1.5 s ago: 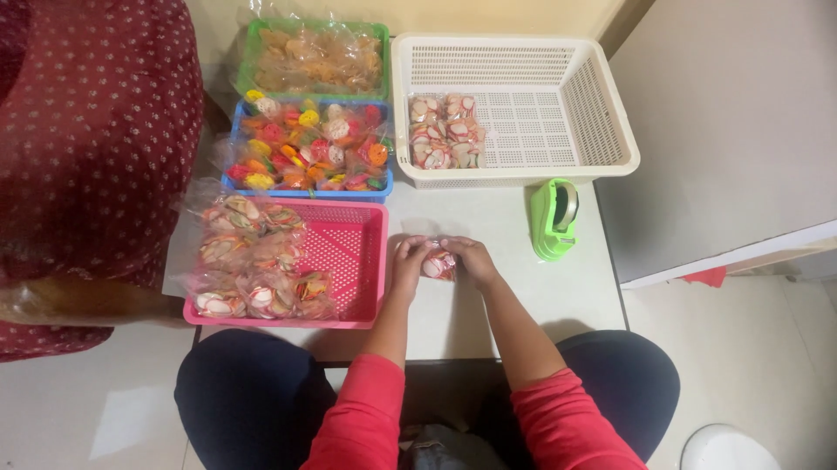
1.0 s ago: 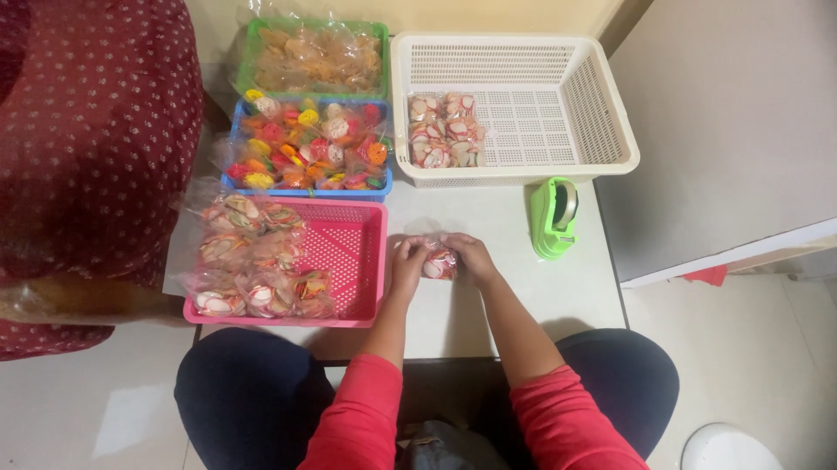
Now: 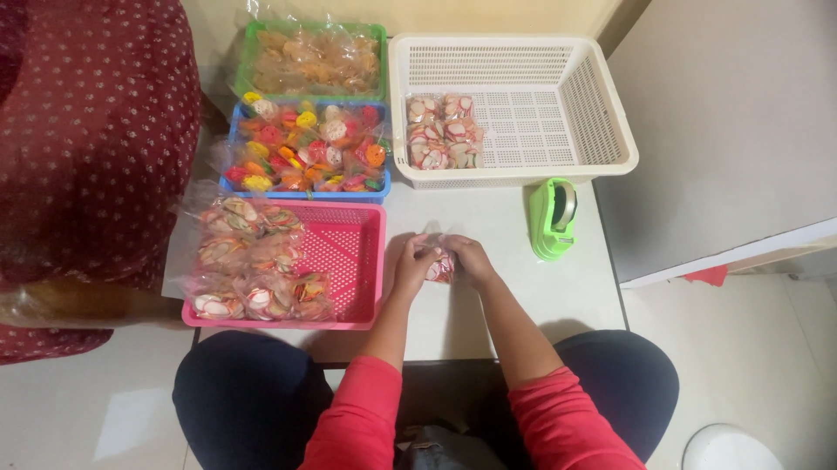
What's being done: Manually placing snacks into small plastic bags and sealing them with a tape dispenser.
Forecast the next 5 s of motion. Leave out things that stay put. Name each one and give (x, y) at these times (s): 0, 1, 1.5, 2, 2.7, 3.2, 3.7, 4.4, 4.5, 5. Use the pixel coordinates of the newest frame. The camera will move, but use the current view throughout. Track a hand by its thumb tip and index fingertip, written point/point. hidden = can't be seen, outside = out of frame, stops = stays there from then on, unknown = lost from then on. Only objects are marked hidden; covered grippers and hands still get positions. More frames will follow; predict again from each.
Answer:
left hand: (443, 251)/(429, 238) (442, 235)/(438, 235) (440, 235)/(436, 232) (445, 249)/(435, 238) (433, 251)/(434, 241) (432, 251)/(434, 245) (442, 258)/(438, 248) stops
right hand: (437, 241)/(436, 240) (444, 248)/(448, 232) (450, 249)/(446, 242) (445, 250)/(449, 232) (446, 252)/(442, 241) (446, 253)/(444, 242) (446, 256)/(445, 239) (450, 256)/(447, 245) stops

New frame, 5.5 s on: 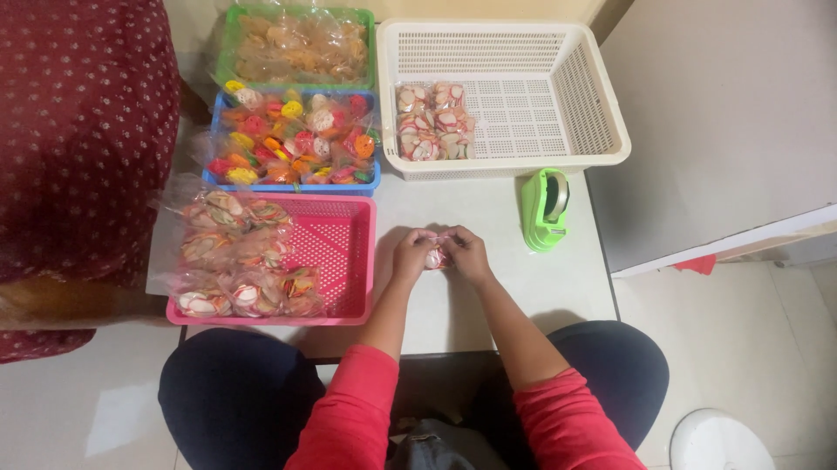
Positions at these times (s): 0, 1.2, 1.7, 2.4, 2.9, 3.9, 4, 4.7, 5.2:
small clear bag of red-rimmed white crackers: (437, 255) (432, 244) (434, 240) (436, 240) (435, 239) (438, 240) (438, 241) (436, 241) (431, 238)
left hand: (434, 243)/(437, 236) (435, 237)/(419, 229) stops
right hand: (443, 240)/(440, 235) (441, 242)/(442, 235) (445, 235)/(449, 223) (451, 227)/(452, 219) (557, 218)/(569, 220) (555, 236)/(564, 239) (556, 236)/(562, 237) (446, 233)/(441, 229) (440, 241)/(464, 218)

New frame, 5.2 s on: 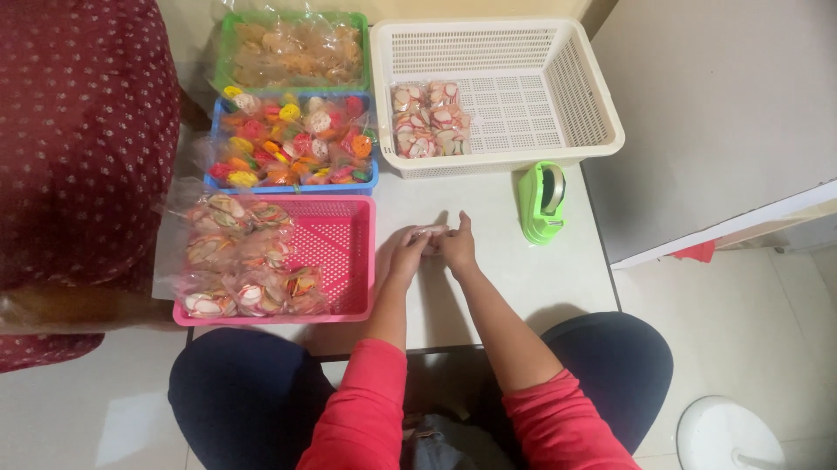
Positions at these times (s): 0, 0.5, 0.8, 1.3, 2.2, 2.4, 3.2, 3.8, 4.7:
left hand: (434, 230)/(423, 228) (430, 232)/(420, 229) (431, 235)/(423, 230) (427, 233)/(415, 226) (433, 240)/(414, 236) (441, 241)/(421, 232) (436, 241)/(409, 236) (441, 251)/(418, 237) (440, 240)/(414, 238)
right hand: (439, 239)/(463, 215) (440, 239)/(458, 228) (434, 234)/(460, 229) (433, 239)/(457, 220) (432, 237)/(430, 233) stops

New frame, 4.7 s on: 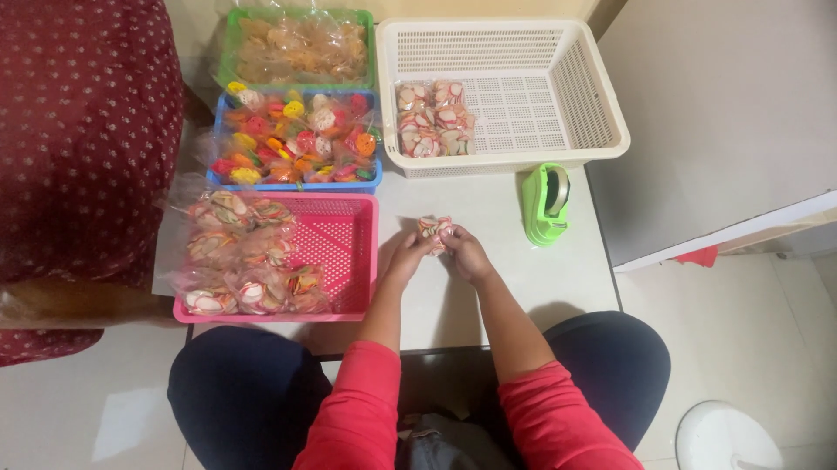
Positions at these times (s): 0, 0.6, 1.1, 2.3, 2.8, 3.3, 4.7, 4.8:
small clear bag of red-rimmed white crackers: (435, 232) (434, 229) (431, 231) (431, 227) (437, 224) (444, 186) (418, 91) (416, 93)
left hand: (445, 235)/(418, 232) (440, 233)/(428, 225) (421, 228)/(424, 227) (427, 226)/(417, 229) (433, 223)/(430, 234) (446, 190)/(425, 182) (420, 102)/(421, 91) (420, 104)/(425, 96)
right hand: (436, 228)/(436, 228) (437, 230)/(437, 229) (458, 229)/(447, 229) (433, 234)/(438, 223) (444, 224)/(452, 217) (448, 200)/(450, 179) (432, 107)/(430, 95) (433, 110)/(430, 98)

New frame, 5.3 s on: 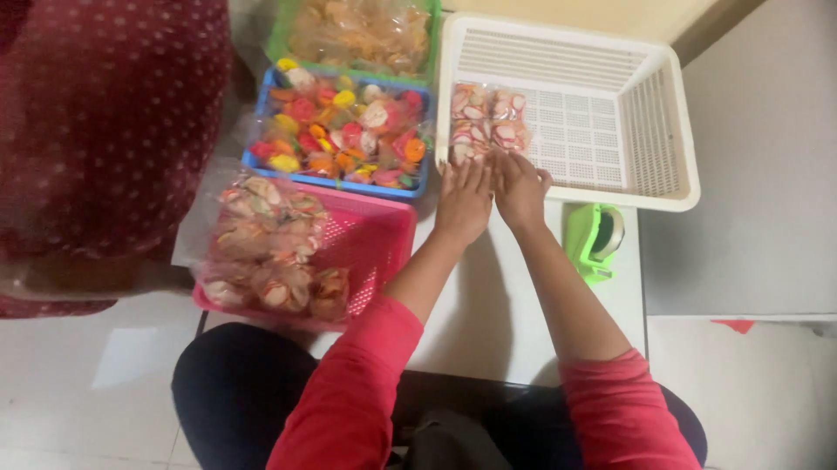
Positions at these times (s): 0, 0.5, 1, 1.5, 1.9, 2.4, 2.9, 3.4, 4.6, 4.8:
small clear bag of crackers with colored rims: (330, 287) (330, 287) (335, 283) (340, 278) (348, 277) (376, 253) (456, 244) (474, 265) (466, 276) (464, 275)
left hand: (488, 195)/(486, 170) (426, 219)/(429, 215) (338, 264)/(331, 255) (310, 279)/(307, 235) (315, 258)/(310, 238) (355, 225)/(347, 210) (440, 229)/(447, 230) (466, 256)/(459, 251) (467, 254)/(465, 246) (460, 254)/(455, 244)
right hand: (496, 171)/(498, 155) (463, 224)/(462, 206) (367, 279)/(357, 268) (339, 286)/(342, 278) (359, 274)/(363, 267) (399, 241)/(398, 240) (485, 227)/(486, 223) (504, 244)/(503, 243) (466, 279)/(468, 264) (469, 279)/(469, 265)

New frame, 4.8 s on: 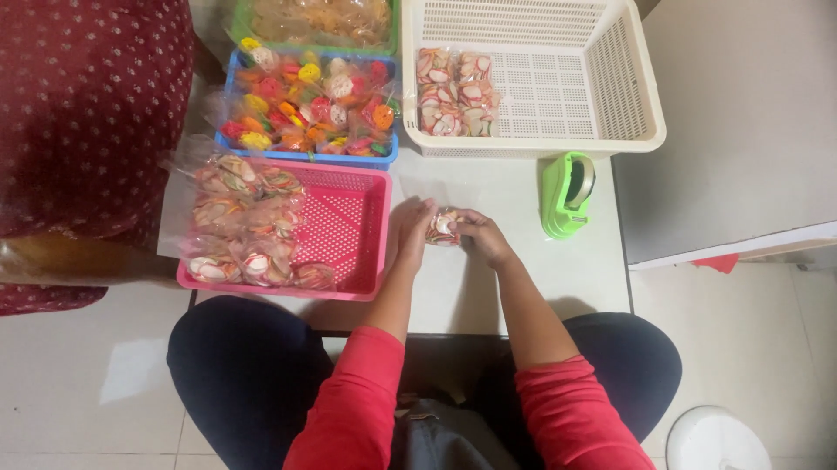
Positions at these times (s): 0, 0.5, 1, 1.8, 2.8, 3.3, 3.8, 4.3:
left hand: (436, 205)/(432, 199) (432, 207)/(430, 210) (436, 220)/(431, 214) (433, 209)/(431, 211) (439, 209)/(436, 211) (440, 213)/(435, 211) (435, 216)/(431, 207) (440, 222)/(437, 214)
right hand: (447, 226)/(446, 216) (445, 225)/(445, 215) (446, 221)/(447, 214) (445, 224)/(445, 213) (452, 209)/(453, 207) (445, 213)/(446, 206) (450, 215)/(448, 213) (453, 212)/(453, 215)

